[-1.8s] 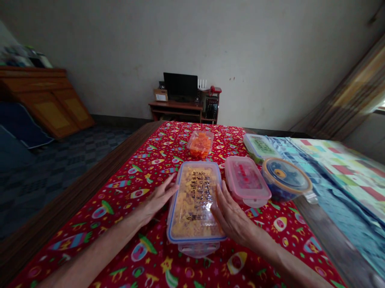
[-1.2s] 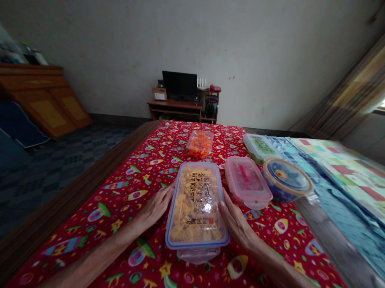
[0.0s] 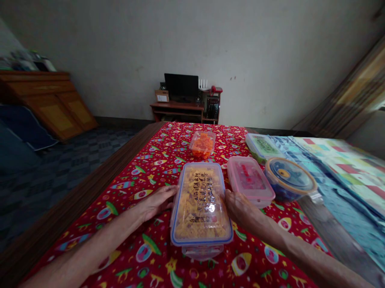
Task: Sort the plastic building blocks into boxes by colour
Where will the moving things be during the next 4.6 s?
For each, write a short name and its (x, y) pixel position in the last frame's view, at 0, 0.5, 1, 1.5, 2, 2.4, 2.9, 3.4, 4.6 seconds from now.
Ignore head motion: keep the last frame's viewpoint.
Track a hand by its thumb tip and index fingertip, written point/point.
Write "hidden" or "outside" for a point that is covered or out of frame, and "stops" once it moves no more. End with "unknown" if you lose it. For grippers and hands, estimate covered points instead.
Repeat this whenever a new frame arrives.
left hand: (183, 188)/(183, 191) (186, 192)/(172, 199) (187, 173)/(186, 178) (191, 169)/(190, 164) (191, 167)/(185, 167) (190, 165)/(188, 166) (191, 163)/(192, 164) (202, 230)/(211, 200) (202, 232)/(215, 215)
right hand: (232, 203)/(223, 206) (225, 205)/(216, 203) unknown

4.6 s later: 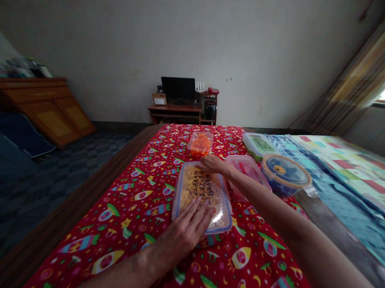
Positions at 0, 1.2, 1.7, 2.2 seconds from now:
left hand: (202, 228)/(214, 212) (208, 232)/(218, 213) (176, 198)/(174, 181) (184, 196)/(187, 186)
right hand: (197, 165)/(203, 165) (195, 161)/(194, 154) (224, 200)/(214, 186) (221, 203)/(217, 187)

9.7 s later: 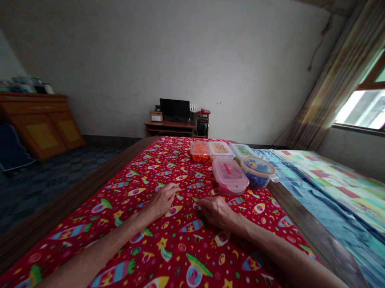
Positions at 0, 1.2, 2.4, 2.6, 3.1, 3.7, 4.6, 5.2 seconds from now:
right hand: (202, 209)/(200, 211) (233, 155)/(228, 155) (196, 210)/(190, 198) (196, 208)/(190, 198) (198, 207)/(191, 200) (198, 207)/(191, 200) (216, 187)/(211, 173) (221, 185)/(214, 174)

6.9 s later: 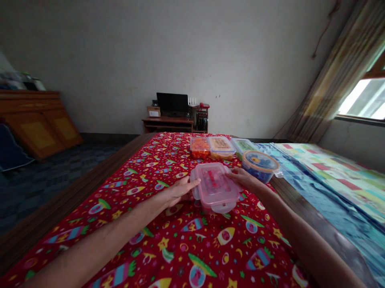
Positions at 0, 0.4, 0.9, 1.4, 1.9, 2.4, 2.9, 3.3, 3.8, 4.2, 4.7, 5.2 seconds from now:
pink translucent box: (215, 192) (214, 192) (221, 184) (222, 183) (222, 184) (221, 183) (215, 188) (201, 188) (179, 183) (172, 178) (162, 171) (154, 168)
pink translucent lid: (215, 185) (215, 185) (222, 174) (223, 174) (236, 157) (260, 159) (243, 160) (230, 160) (207, 181) (199, 182) stops
bunch of red building blocks: hidden hidden hidden hidden (224, 183) (220, 181) (215, 185) (200, 187) (176, 182) (166, 181) (154, 178) (146, 186)
left hand: (203, 181)/(201, 181) (202, 172)/(203, 176) (202, 164)/(206, 168) (198, 166)/(204, 168) (210, 170)/(212, 168) (204, 176)/(204, 172) (196, 174)/(196, 175) (180, 176)/(182, 174) (165, 172)/(166, 174) (163, 168)/(165, 167) (148, 162)/(157, 162) (141, 162)/(150, 165)
right hand: (224, 173)/(227, 179) (233, 192)/(232, 194) (240, 170)/(244, 175) (243, 166)/(244, 170) (259, 156)/(260, 161) (278, 156)/(281, 164) unknown

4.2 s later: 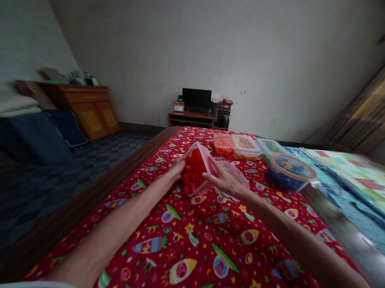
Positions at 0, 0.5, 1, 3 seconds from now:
pink translucent box: (200, 170) (192, 162) (188, 158) (259, 174)
bunch of red building blocks: (193, 172) (183, 167) (176, 174) (174, 172)
left hand: (190, 160)/(192, 159) (177, 152)/(184, 153) (172, 152)/(178, 156) (203, 187)/(202, 187)
right hand: (205, 174)/(204, 161) (191, 168)/(192, 152) (189, 166)/(189, 149) (283, 180)/(271, 176)

